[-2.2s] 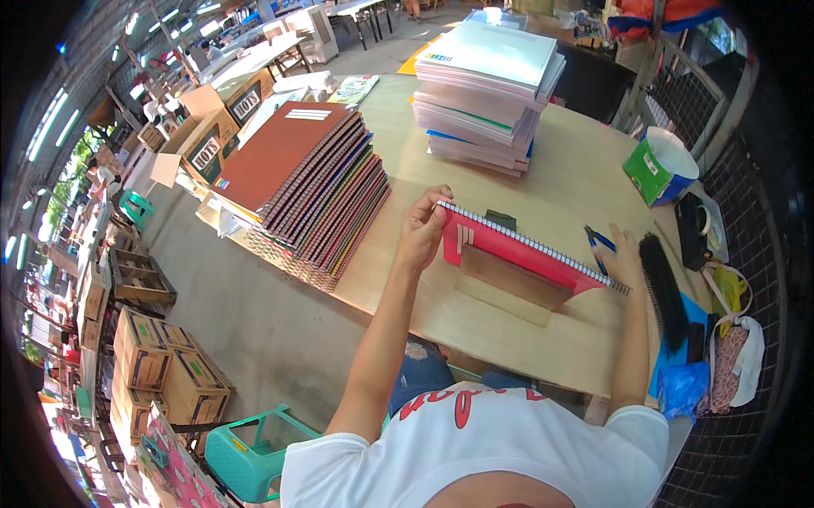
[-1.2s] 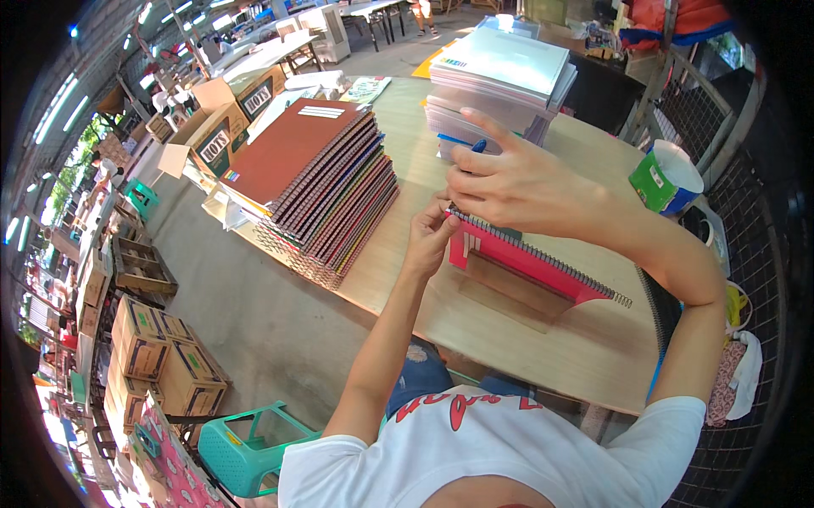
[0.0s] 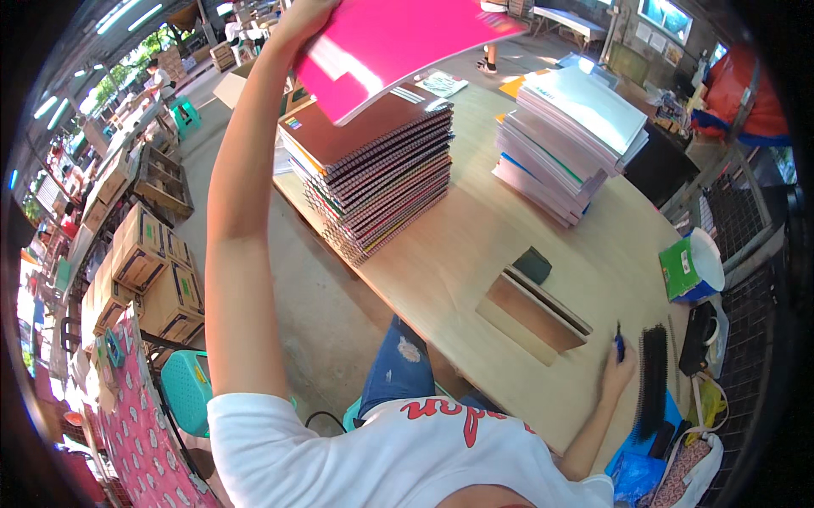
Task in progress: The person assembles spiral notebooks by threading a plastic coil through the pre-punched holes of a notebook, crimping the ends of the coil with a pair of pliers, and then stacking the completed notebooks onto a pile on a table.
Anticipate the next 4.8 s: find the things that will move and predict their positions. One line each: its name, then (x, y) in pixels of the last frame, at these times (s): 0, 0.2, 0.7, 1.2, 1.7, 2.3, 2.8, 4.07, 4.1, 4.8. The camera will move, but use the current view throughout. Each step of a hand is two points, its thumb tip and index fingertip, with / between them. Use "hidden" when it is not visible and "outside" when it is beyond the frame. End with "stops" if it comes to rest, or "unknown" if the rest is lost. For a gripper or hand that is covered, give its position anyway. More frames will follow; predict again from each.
pink spiral notebook: (394, 44) (409, 122) (401, 120) stops
blue-handled pliers: (619, 344) (623, 363) (620, 367) (628, 360) stops
white notebook: (585, 108) (585, 108) (585, 108) (585, 108) (655, 137) (652, 134) (657, 131) (617, 77) (620, 70) (529, 319)
left hand: (325, 1)/outside (370, 97)/(371, 96) (414, 83)/(416, 69) (616, 167)/(646, 167) (613, 165)/(637, 165) (617, 142)/(635, 145) (622, 134)/(635, 121) (614, 59)/(604, 28) (614, 48)/(602, 17) (495, 302)/(499, 274)
right hand: (613, 347)/(624, 339) (617, 368)/(631, 359) (613, 375)/(631, 363) (576, 340)/(597, 326) (579, 358)/(605, 335) (621, 335)/(637, 316) (632, 133)/(651, 138) (599, 97)/(617, 95) (594, 88)/(610, 87) (568, 377)/(580, 368)

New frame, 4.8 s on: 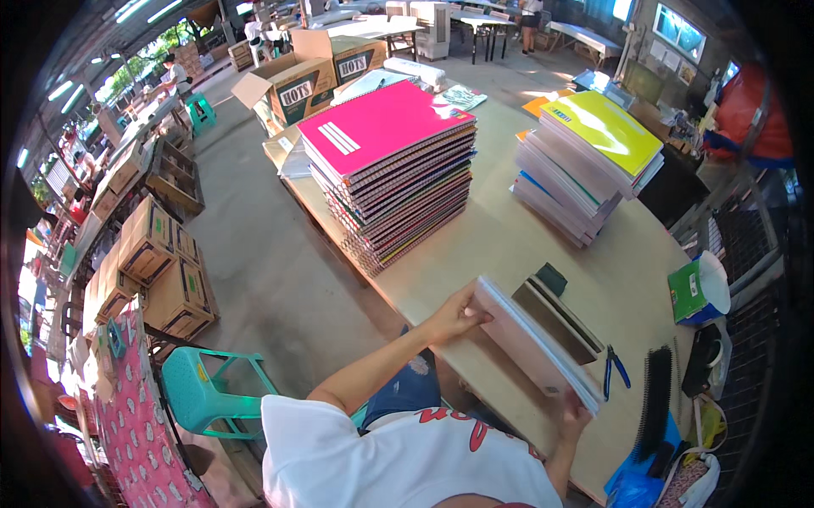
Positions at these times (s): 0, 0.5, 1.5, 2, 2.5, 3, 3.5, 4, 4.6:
white notebook: (534, 345) (584, 297) (539, 246) (531, 236) (574, 295) (561, 314) (579, 308) (577, 305) (573, 314)
black spiral coil: hidden hidden hidden hidden hidden hidden (642, 366) (623, 390) (634, 387)
left hand: (491, 316)/(493, 285) (503, 293)/(502, 251) (491, 246)/(486, 215) (486, 242)/(481, 214) (506, 286)/(515, 254) (582, 340)/(608, 303) (613, 346)/(621, 341) (616, 345)/(622, 340) (601, 360)/(608, 357)
right hand: (567, 388)/(578, 378) (601, 359)/(619, 350) (575, 287)/(579, 277) (571, 280)/(575, 270) (598, 330)/(603, 319) (560, 357)/(570, 337) (643, 380)/(648, 374) (651, 358)/(642, 350) (629, 375)/(633, 366)

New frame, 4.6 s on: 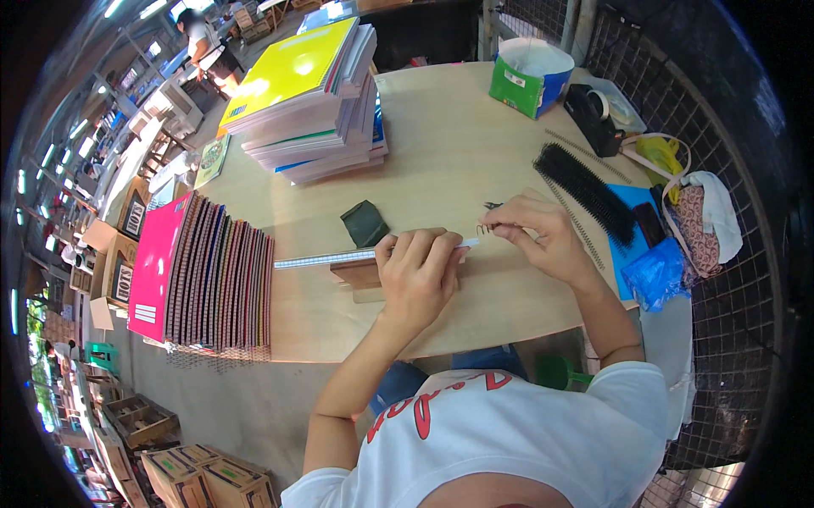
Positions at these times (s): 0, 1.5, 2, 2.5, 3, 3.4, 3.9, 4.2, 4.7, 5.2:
white notebook: (366, 259) (372, 246) (375, 247) (369, 255) (359, 248) (358, 244) (356, 248) (355, 249) (394, 251) (403, 249)
black spiral coil: (515, 235) (524, 230) (518, 238) (527, 262) (532, 232) (548, 220) (520, 230) (506, 236) (477, 249) (462, 230)
dark green rubber pad: (365, 224) (365, 224) (365, 224) (365, 224) (463, 180) (472, 202) (469, 187) (427, 227) (411, 227) (390, 227)
left hand: (457, 248)/(455, 242) (462, 229)/(460, 221) (467, 239)/(465, 227) (491, 260)/(470, 251) (453, 241)/(432, 227) (457, 238)/(433, 206) (454, 245)/(421, 187) (454, 243)/(422, 185) (387, 246)/(352, 228) (370, 245)/(316, 228)
right hand: (498, 231)/(491, 222) (486, 230)/(484, 208) (480, 239)/(482, 218) (435, 226)/(425, 197) (460, 196)/(443, 183) (481, 204)/(486, 197) (491, 178)/(463, 185) (488, 199)/(453, 215) (435, 224)/(434, 206) (415, 226)/(426, 209)

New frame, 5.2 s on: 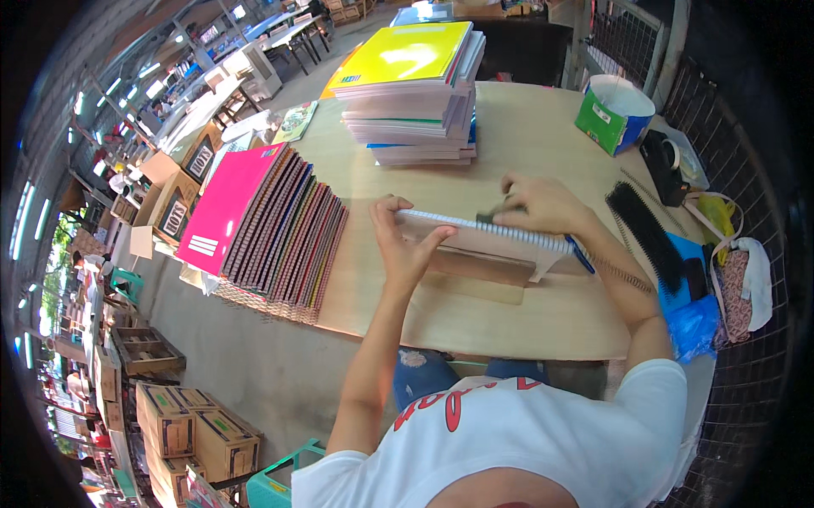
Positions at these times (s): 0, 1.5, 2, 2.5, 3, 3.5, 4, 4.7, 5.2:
blue-handled pliers: (581, 257) (581, 257) (581, 257) (598, 235) (607, 223) (407, 169) (414, 200) (607, 258) (600, 259)
white notebook: (483, 245) (466, 233) (475, 236) (475, 238) (475, 246) (474, 247) (465, 245) (471, 243) (149, 204)
black spiral coil: (541, 240) (502, 223) (505, 222) (499, 225) (500, 225) (500, 222) (494, 217) (501, 217) (185, 188)
dark green rubber pad: (493, 216) (448, 185) (447, 187) (457, 207) (465, 216) stops
left hand: (453, 234)/(405, 206) (418, 222)/(384, 198) (410, 216)/(399, 210) (411, 218)/(401, 209) (421, 213)/(416, 206) (425, 210)/(412, 185) (424, 212)/(400, 184) (419, 223)/(415, 212) (182, 9)/(185, 9)
right hand: (500, 227)/(509, 214) (448, 203)/(436, 196) (448, 189)/(452, 199) (461, 229)/(446, 213) (598, 229)/(605, 209) (439, 174)/(408, 166) (444, 197)/(442, 181) (605, 262)/(612, 246) (599, 263)/(607, 245)

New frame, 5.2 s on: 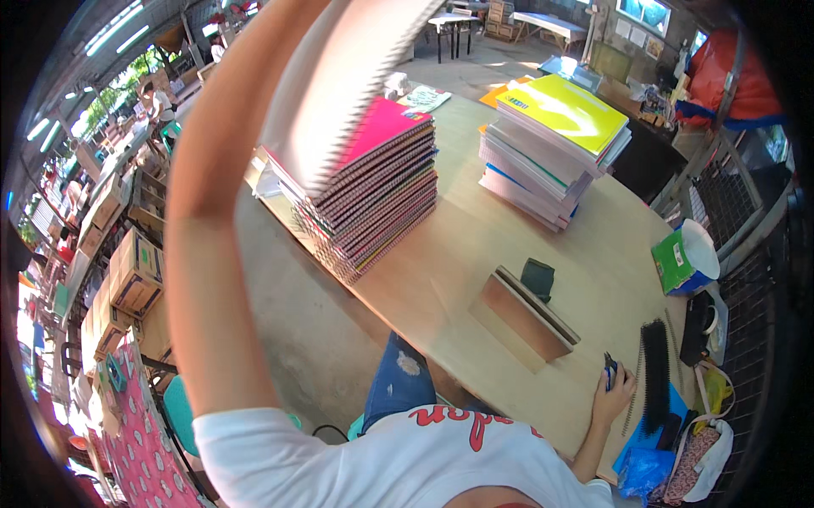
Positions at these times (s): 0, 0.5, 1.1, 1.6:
white notebook: (343, 83) (358, 130) (382, 129) (382, 129)
black spiral coil: (369, 95) (366, 154) stops
left hand: outside (413, 98)/(414, 94) (439, 96)/(437, 81) (577, 161)/(605, 160)
right hand: (607, 374)/(621, 363) (607, 375)/(621, 364) (604, 374)/(621, 361) (550, 347)/(575, 315)

